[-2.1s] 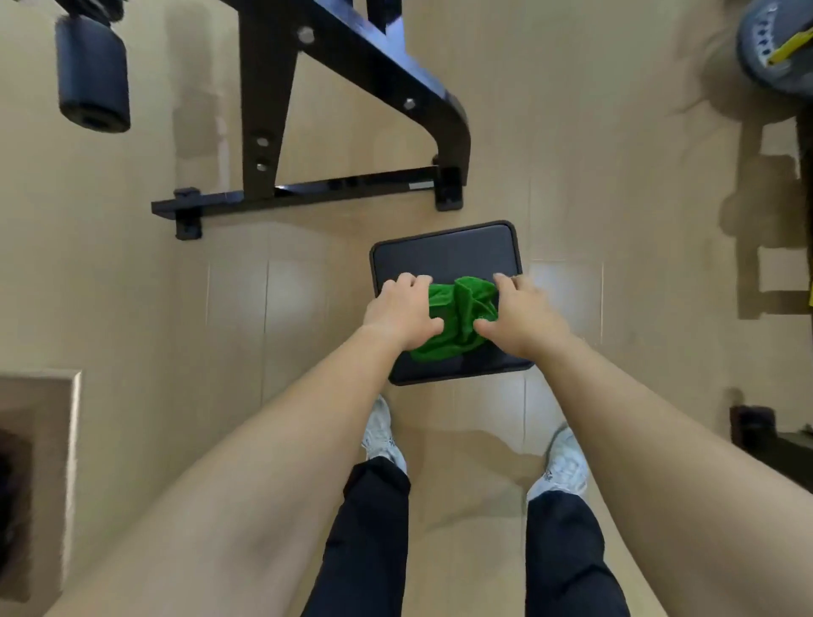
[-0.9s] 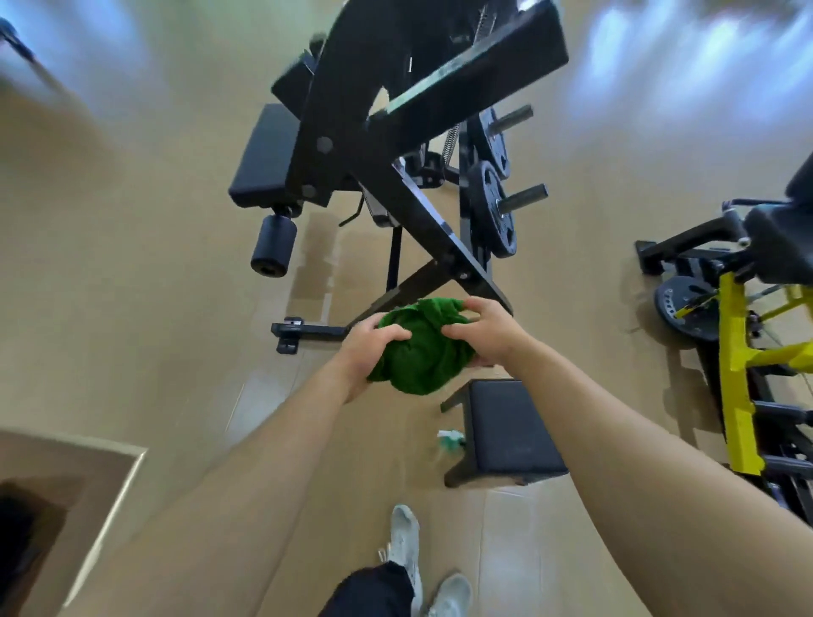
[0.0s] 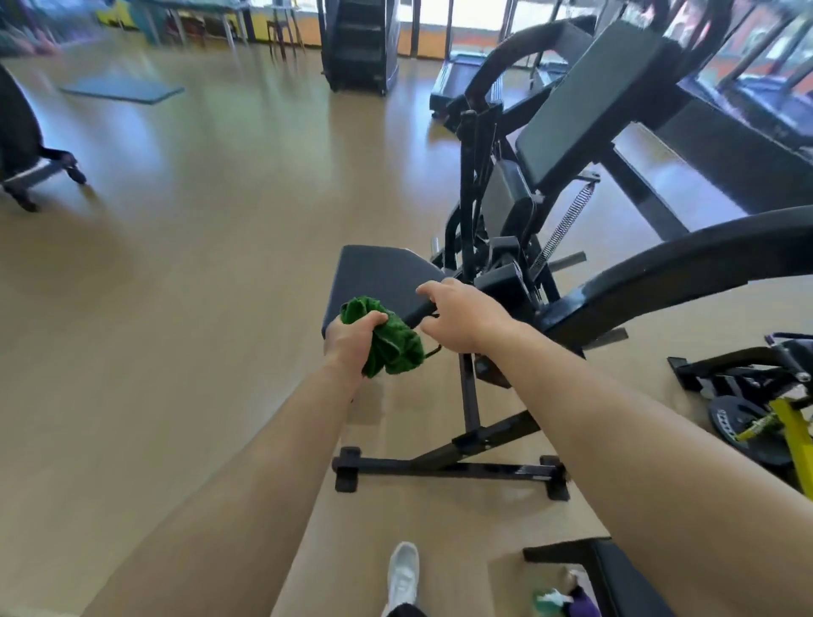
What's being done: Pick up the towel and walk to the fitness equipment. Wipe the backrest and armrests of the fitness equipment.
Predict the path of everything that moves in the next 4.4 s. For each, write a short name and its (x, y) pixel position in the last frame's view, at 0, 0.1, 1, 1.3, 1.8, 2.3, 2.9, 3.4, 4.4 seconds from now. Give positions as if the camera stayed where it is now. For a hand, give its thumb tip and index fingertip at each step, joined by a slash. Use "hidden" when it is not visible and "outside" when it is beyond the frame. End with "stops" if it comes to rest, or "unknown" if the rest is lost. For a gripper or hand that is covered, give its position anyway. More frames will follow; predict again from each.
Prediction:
green towel: (386, 337) (388, 305) (476, 133) (530, 94) (631, 36) (616, 42) (597, 38) (597, 87) (545, 102)
left hand: (388, 313)/(376, 318) (393, 286)/(380, 289) (488, 124)/(476, 132) (538, 91)/(530, 90) (640, 54)/(654, 35) (625, 56)/(632, 38) (596, 36)/(599, 36) (599, 106)/(609, 82) (544, 112)/(545, 99)
right hand: (424, 318)/(418, 284) (426, 284)/(422, 253) (554, 111)/(576, 94) (612, 85)/(634, 65) (671, 37)/(676, 35) (671, 39)/(670, 41) (670, 41)/(671, 42) (672, 39)/(673, 40) (609, 84)/(608, 79)

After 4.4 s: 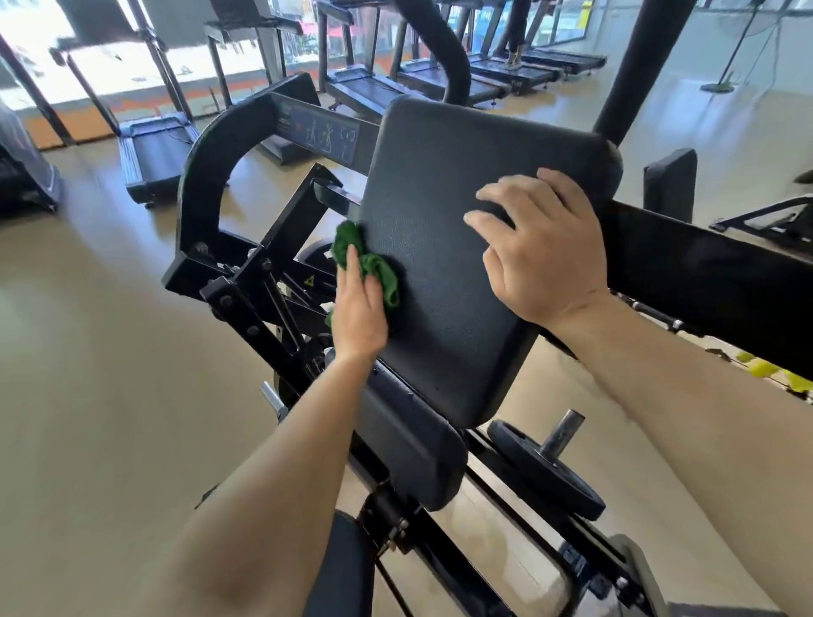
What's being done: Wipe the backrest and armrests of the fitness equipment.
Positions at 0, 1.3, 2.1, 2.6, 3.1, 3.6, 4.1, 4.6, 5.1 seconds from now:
green towel: (363, 263) (493, 325) (523, 130) (500, 219) (434, 130) (358, 303) (356, 304) (416, 376) (373, 355)
left hand: (369, 274)/(350, 246) (511, 354)/(504, 303) (508, 114)/(518, 87) (531, 130)/(527, 136) (415, 78)/(417, 102) (331, 267)/(347, 286) (328, 270)/(348, 282) (390, 364)/(411, 367) (339, 335)/(330, 323)
right hand: (501, 234)/(482, 219) (543, 329)/(557, 273) (578, 189)/(613, 102) (544, 121)/(547, 96) (454, 126)/(478, 119) (458, 132)/(482, 119) (393, 232)/(400, 224) (439, 323)/(437, 322) (485, 381)/(480, 383)

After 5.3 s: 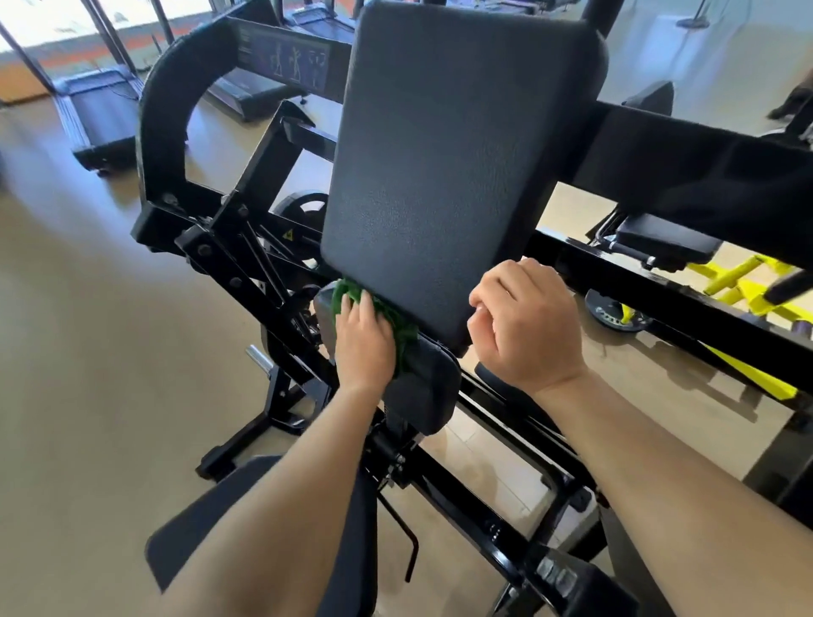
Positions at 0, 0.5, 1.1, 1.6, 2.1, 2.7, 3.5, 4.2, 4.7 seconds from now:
green towel: (379, 318) (455, 389) outside (514, 196) (554, 101) (447, 358) (340, 293) (321, 290) (383, 383)
left hand: (372, 316)/(368, 297) (423, 340)/(427, 318) (499, 65)/(518, 20) (458, 210)/(480, 159) (517, 162)/(537, 140) (415, 372)/(425, 356) (339, 282)/(341, 293) (314, 292)/(296, 277) (385, 380)/(368, 361)
right hand: (491, 299)/(485, 301) (469, 316)/(463, 302) outside (484, 243)/(530, 197) (530, 157)/(581, 117) (424, 377)/(426, 364) (398, 367)/(387, 357) (402, 402)/(391, 395) (430, 422)/(418, 417)

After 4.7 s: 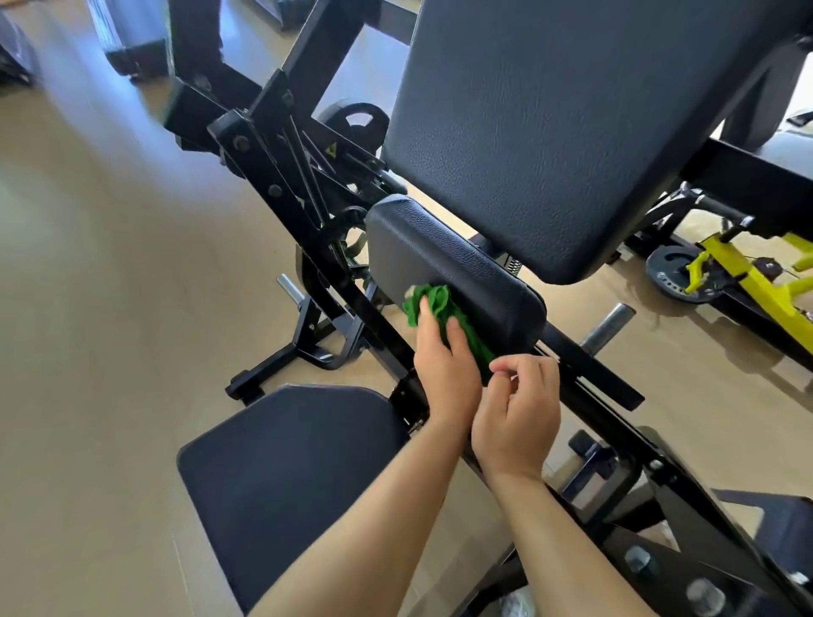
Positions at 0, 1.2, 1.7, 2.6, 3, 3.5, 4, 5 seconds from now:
green towel: (445, 321) (371, 263) (450, 370) (524, 306) (526, 311) (437, 353) (545, 349) (380, 367)
left hand: (450, 317)/(428, 294) (359, 260)/(361, 262) (440, 358)/(454, 357) (436, 314)/(454, 309) (447, 320)/(461, 312) (422, 352)/(434, 350) (491, 368)/(501, 360) (373, 357)/(394, 362)
right hand: (506, 372)/(490, 364) (454, 405)/(437, 403) (493, 415)/(477, 408) (495, 304)/(567, 295) (536, 310)/(559, 296) (447, 359)/(427, 368) (530, 360)/(571, 331) (366, 387)/(372, 354)

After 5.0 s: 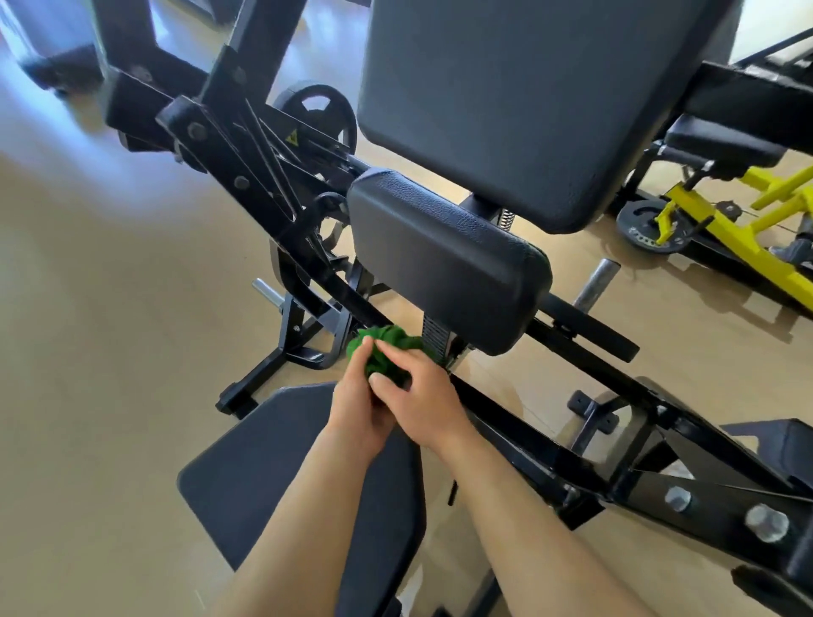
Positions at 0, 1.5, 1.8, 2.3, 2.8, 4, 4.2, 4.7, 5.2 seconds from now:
green towel: (385, 351) (352, 175) (344, 232) (370, 271) (349, 203) (424, 290) (518, 433) (495, 595) outside
left hand: (376, 342)/(396, 345) (345, 159)/(356, 165) (344, 223)/(357, 227) (385, 269)/(382, 277) (352, 206)/(347, 196) (443, 304)/(426, 293) (524, 422)/(521, 397) (497, 582)/(484, 521) outside
right hand: (375, 373)/(374, 339) (397, 195)/(387, 199) (386, 247)/(378, 253) (381, 270)/(384, 290) (418, 236)/(405, 247) (465, 301)/(456, 316) (510, 317)/(492, 331) (513, 551)/(493, 553) outside

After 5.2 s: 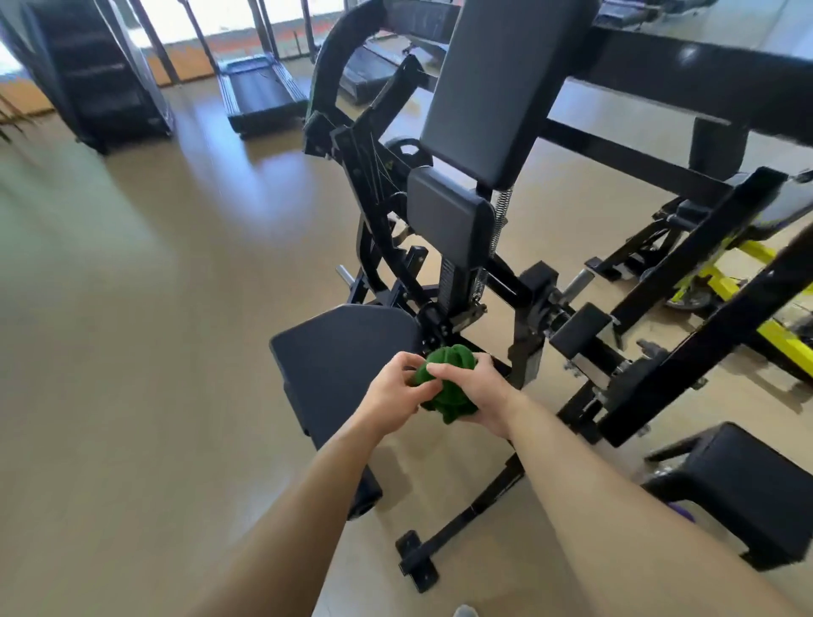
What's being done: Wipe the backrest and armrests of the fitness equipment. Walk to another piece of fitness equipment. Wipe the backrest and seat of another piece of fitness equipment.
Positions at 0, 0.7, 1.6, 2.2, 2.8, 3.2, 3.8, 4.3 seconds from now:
green towel: (448, 382) (672, 528) outside outside outside outside (765, 61) (720, 71)
left hand: (440, 382)/(429, 367) (637, 519)/(645, 510) outside outside outside outside (738, 74)/(747, 73) (703, 70)/(707, 68)
right hand: (426, 367)/(450, 360) (642, 504)/(650, 477) outside outside outside outside (768, 56)/(768, 50) (719, 71)/(717, 80)

